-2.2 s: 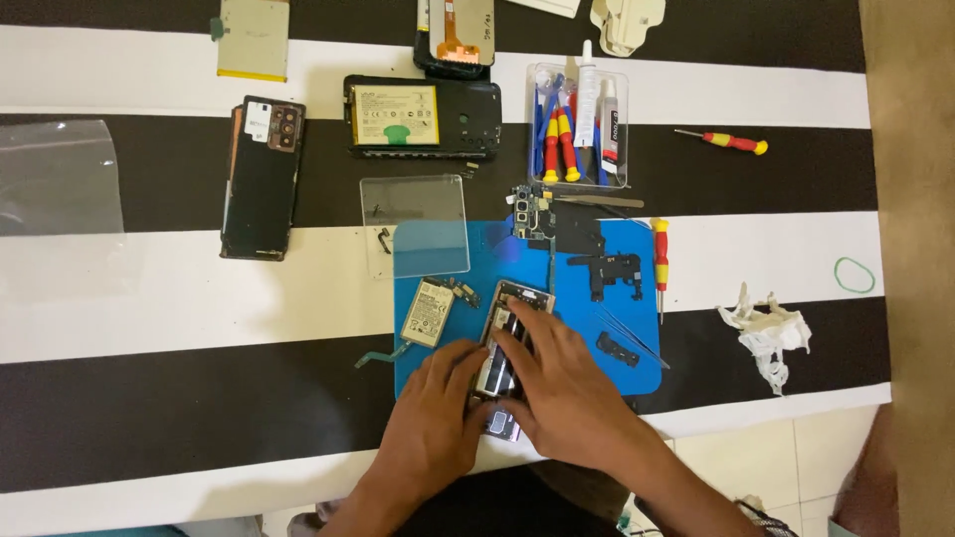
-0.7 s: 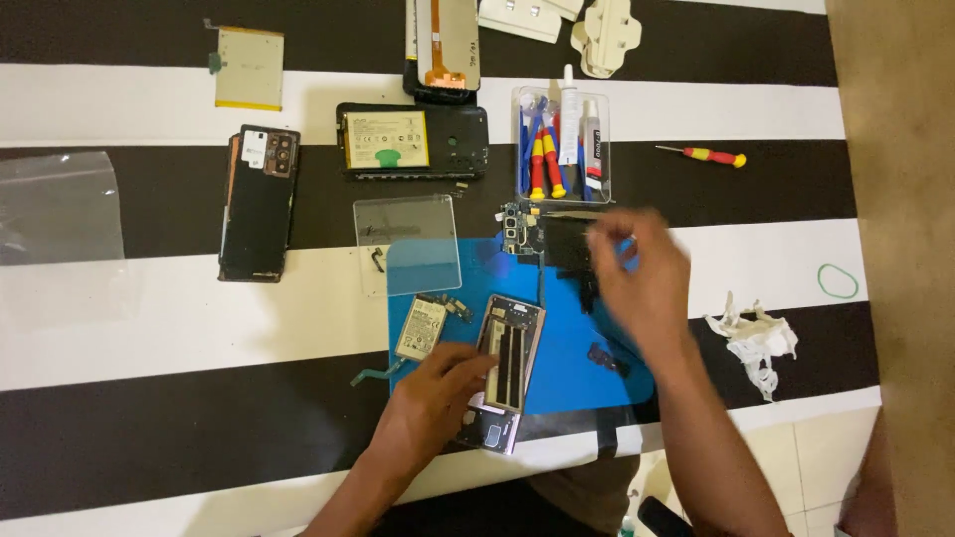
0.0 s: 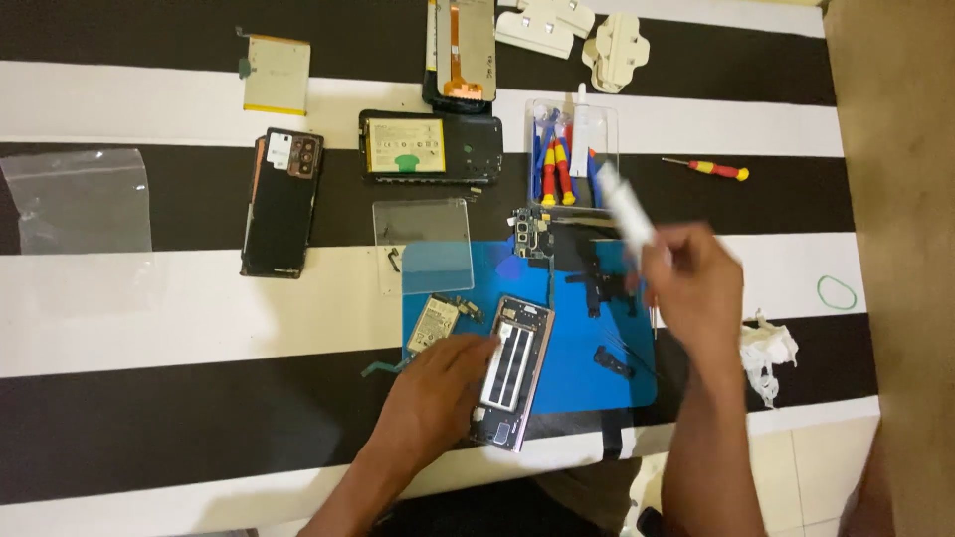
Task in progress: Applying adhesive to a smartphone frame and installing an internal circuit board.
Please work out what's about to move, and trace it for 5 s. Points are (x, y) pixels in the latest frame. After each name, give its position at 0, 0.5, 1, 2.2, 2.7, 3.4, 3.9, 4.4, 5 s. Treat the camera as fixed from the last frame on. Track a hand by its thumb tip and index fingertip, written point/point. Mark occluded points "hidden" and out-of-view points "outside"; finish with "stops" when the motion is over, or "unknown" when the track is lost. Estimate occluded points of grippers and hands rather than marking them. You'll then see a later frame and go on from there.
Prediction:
B-7000 adhesive tube: (633, 221) (585, 372) (565, 349) (630, 339) (609, 354) (593, 357) (573, 383) (554, 382) (559, 381)
small white tube cap: (607, 175) (526, 375) hidden hidden hidden hidden hidden hidden hidden
thin plate with black strips: (507, 367) (507, 367) (507, 367) (507, 367) (507, 367) (513, 360) (531, 344) stops
left hand: (489, 383)/(494, 346) (521, 365)/(536, 357) (501, 342)/(506, 312) (491, 416)/(493, 389) (498, 416)/(512, 370) (486, 418)/(494, 402) (518, 368)/(522, 351) (524, 361)/(529, 350) (523, 362)/(526, 353)
right hand: (651, 249)/(648, 249) (596, 375)/(577, 359) (582, 363)/(577, 308) (636, 345)/(636, 307) (610, 360)/(619, 327) (593, 358)/(600, 333) (548, 387)/(580, 367) (528, 380)/(559, 375) (530, 372)/(562, 373)

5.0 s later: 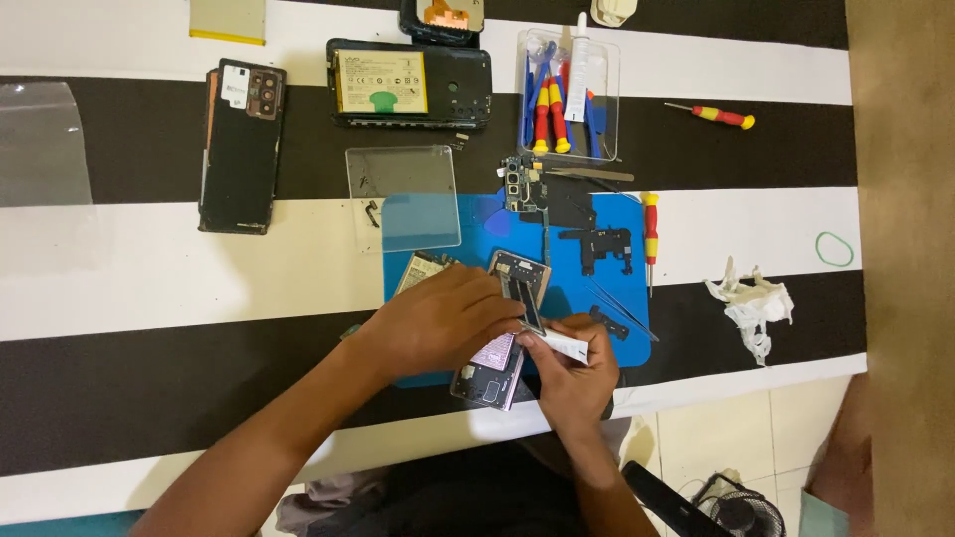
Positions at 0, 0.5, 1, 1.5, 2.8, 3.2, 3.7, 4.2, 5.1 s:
B-7000 adhesive tube: (555, 343) (580, 342) (569, 343) (572, 344) (553, 365) (555, 366) (604, 346) (600, 345) (598, 338)
thin plate with black strips: (522, 304) (524, 304) (524, 304) (523, 304) (523, 306) (523, 307) (511, 320) (507, 323) (514, 319)
left hand: (517, 324)/(521, 314) (518, 323)/(522, 311) (516, 323)/(523, 313) (515, 324)/(523, 314) (514, 331)/(518, 314) (513, 331)/(517, 317) (493, 366)/(501, 343) (485, 363)/(491, 342) (520, 380)/(501, 276)
right hand: (524, 335)/(557, 336) (555, 334)/(587, 334) (543, 334)/(572, 334) (548, 339)/(574, 341) (530, 362)/(556, 358) (534, 361)/(560, 361) (610, 348)/(623, 308) (607, 345)/(616, 308) (574, 342)/(648, 307)

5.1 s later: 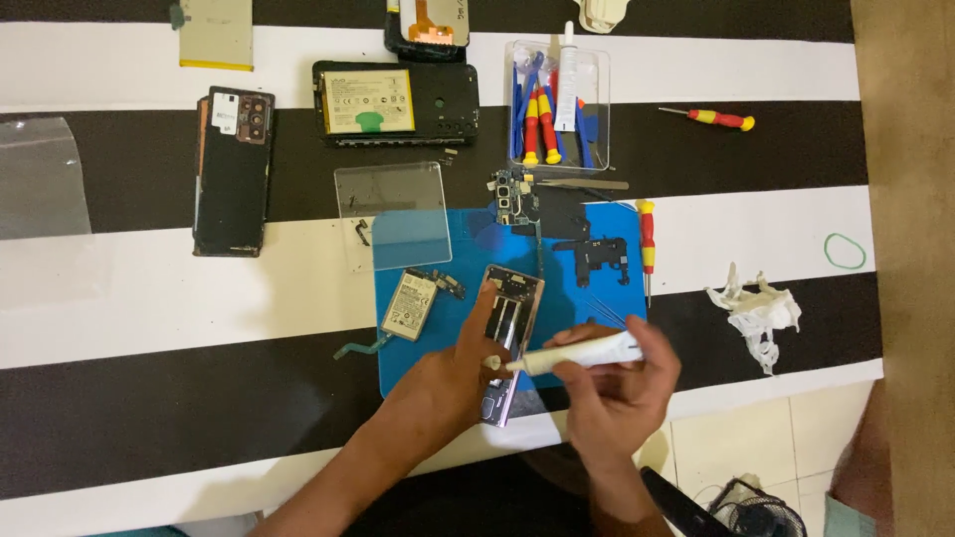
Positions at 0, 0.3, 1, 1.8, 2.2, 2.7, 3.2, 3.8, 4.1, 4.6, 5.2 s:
B-7000 adhesive tube: (583, 355) (591, 360) (584, 361) (579, 356) (605, 356) (606, 361) (607, 361) (605, 362) (601, 363) (595, 353) (578, 356)
small white tube cap: (494, 362) (491, 360) (494, 359) (495, 354) hidden hidden hidden hidden hidden hidden (505, 379)
left hand: (510, 396)/(488, 291) (497, 384)/(490, 293) (500, 402)/(500, 298) (504, 387)/(507, 315) (502, 374)/(497, 362) (506, 383)/(502, 364) (505, 381)/(504, 365) (508, 381)/(507, 366) (506, 378)/(506, 366) (506, 378)/(506, 364) (518, 387)/(514, 369)
right hand: (561, 359)/(632, 323) (569, 363)/(647, 338) (561, 365)/(636, 343) (558, 358)/(624, 338) (593, 356)/(660, 330) (595, 362)/(663, 334) (593, 360)/(664, 337) (591, 360)/(659, 335) (586, 363)/(657, 341) (583, 355)/(643, 322) (588, 360)/(612, 322)

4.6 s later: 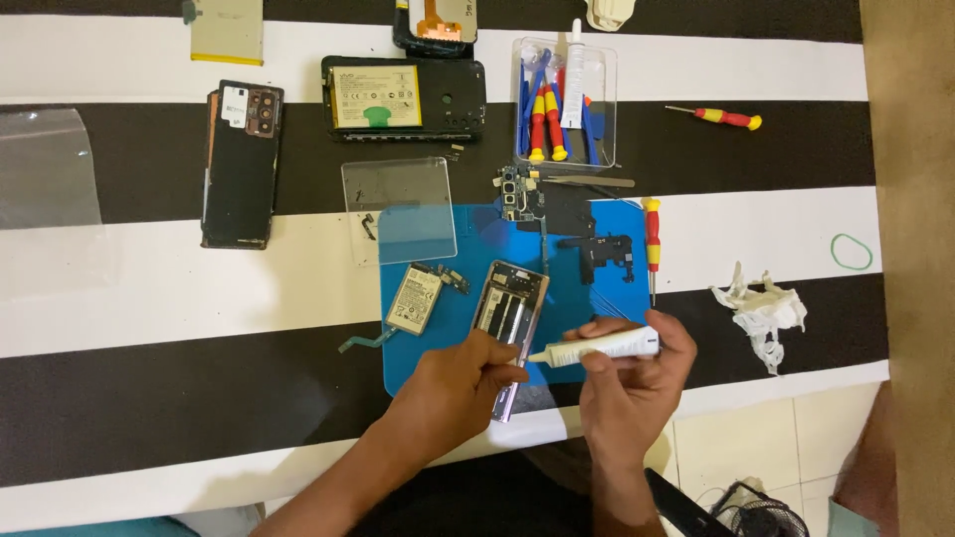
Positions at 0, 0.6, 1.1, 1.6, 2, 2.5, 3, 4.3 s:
B-7000 adhesive tube: (601, 348) (584, 350) (602, 361) (603, 361) (605, 362) (611, 370) (581, 359) (529, 381)
left hand: (511, 372)/(511, 358) (524, 380)/(520, 361) (517, 379)/(519, 371) (519, 380)/(518, 368) (520, 383)/(519, 365) (510, 372)/(515, 358) (517, 367)/(520, 347) (480, 372)/(494, 370)
right hand: (589, 349)/(650, 316) (594, 354)/(618, 317) (610, 365)/(650, 332) (608, 366)/(652, 333) (609, 366)/(658, 336) (609, 372)/(670, 360) (573, 363)/(583, 347) (553, 384)/(541, 419)

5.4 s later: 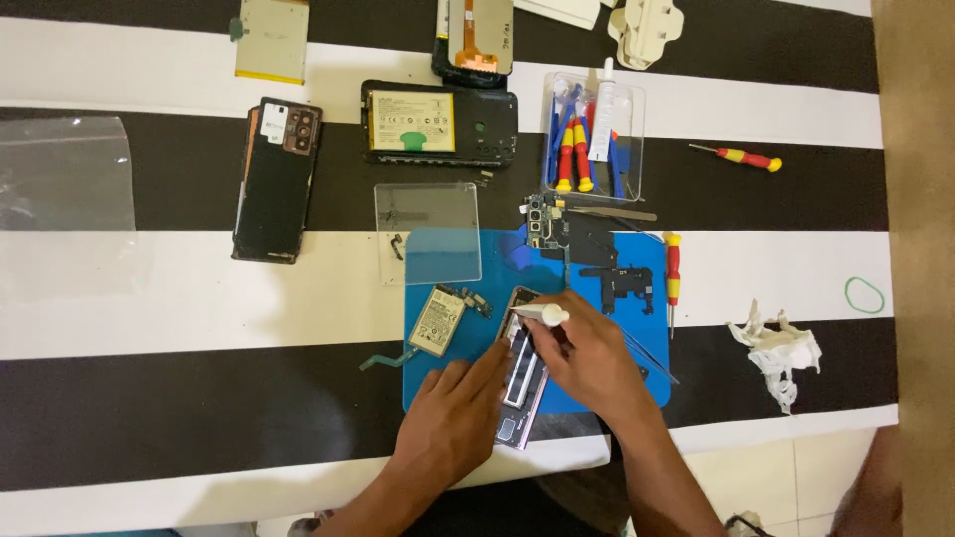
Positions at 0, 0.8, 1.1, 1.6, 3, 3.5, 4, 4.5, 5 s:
B-7000 adhesive tube: (543, 313) (542, 363) (536, 372) (536, 338) (603, 360) (552, 393) (555, 377) (536, 397) (544, 394)
left hand: (500, 401)/(512, 357) (496, 420)/(514, 378) (504, 429)/(512, 378) (506, 428)/(514, 379) (504, 428)/(507, 375) (500, 423)/(505, 375) (525, 411)/(517, 353) (513, 364)/(543, 371) (526, 387)/(521, 330)
right hand: (528, 327)/(530, 304) (537, 374)/(540, 347) (526, 385)/(527, 353) (540, 341)/(531, 327) (570, 365)/(571, 345) (546, 395)/(539, 374) (539, 400)/(527, 384) (536, 418)/(523, 371) (548, 420)/(524, 367)

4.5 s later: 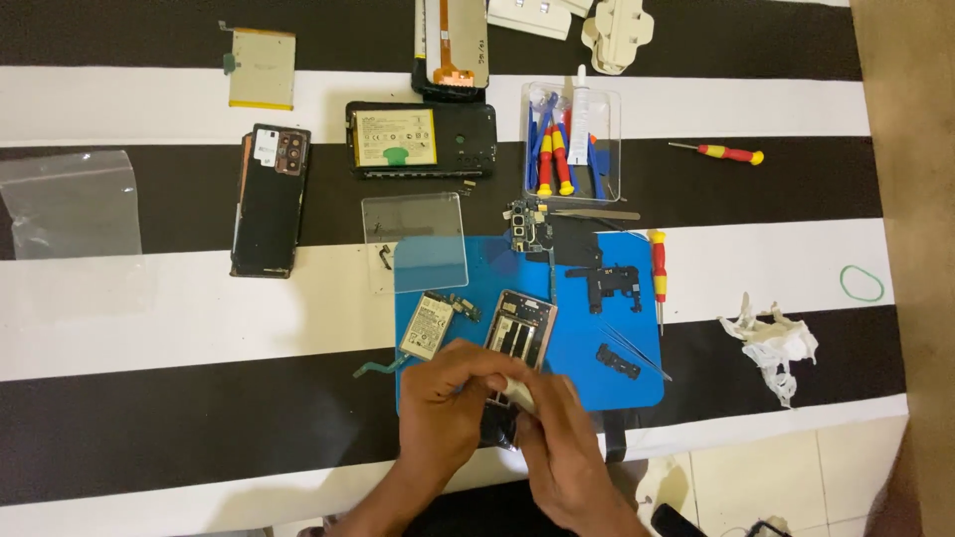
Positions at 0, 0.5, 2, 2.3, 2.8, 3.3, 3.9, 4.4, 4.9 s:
B-7000 adhesive tube: (518, 394) (529, 391) (605, 147) stops
bronze smartphone frame: (513, 368) (513, 368) (506, 364) (507, 363) (494, 364) (494, 396) (389, 391) (400, 347) (490, 301)
small circuit board: (464, 307) (464, 307) (464, 307) (464, 307) (464, 307) (464, 307) (464, 307) (474, 314) (551, 325)
left hand: (494, 362)/(521, 367) (508, 385)/(502, 329) (507, 438)/(471, 368) (499, 431)/(467, 364) (418, 364)/(444, 324) (499, 396)/(504, 350) (385, 388)/(394, 342) (404, 375)/(402, 303) (492, 327)/(498, 257)
right hand: (523, 415)/(509, 370) (533, 416)/(512, 366) (548, 371)/(568, 311) (525, 365)/(505, 335) (528, 372)/(520, 340) (517, 410)/(510, 377) (480, 330)/(486, 298) (475, 319)/(483, 314) (557, 328)/(549, 313)

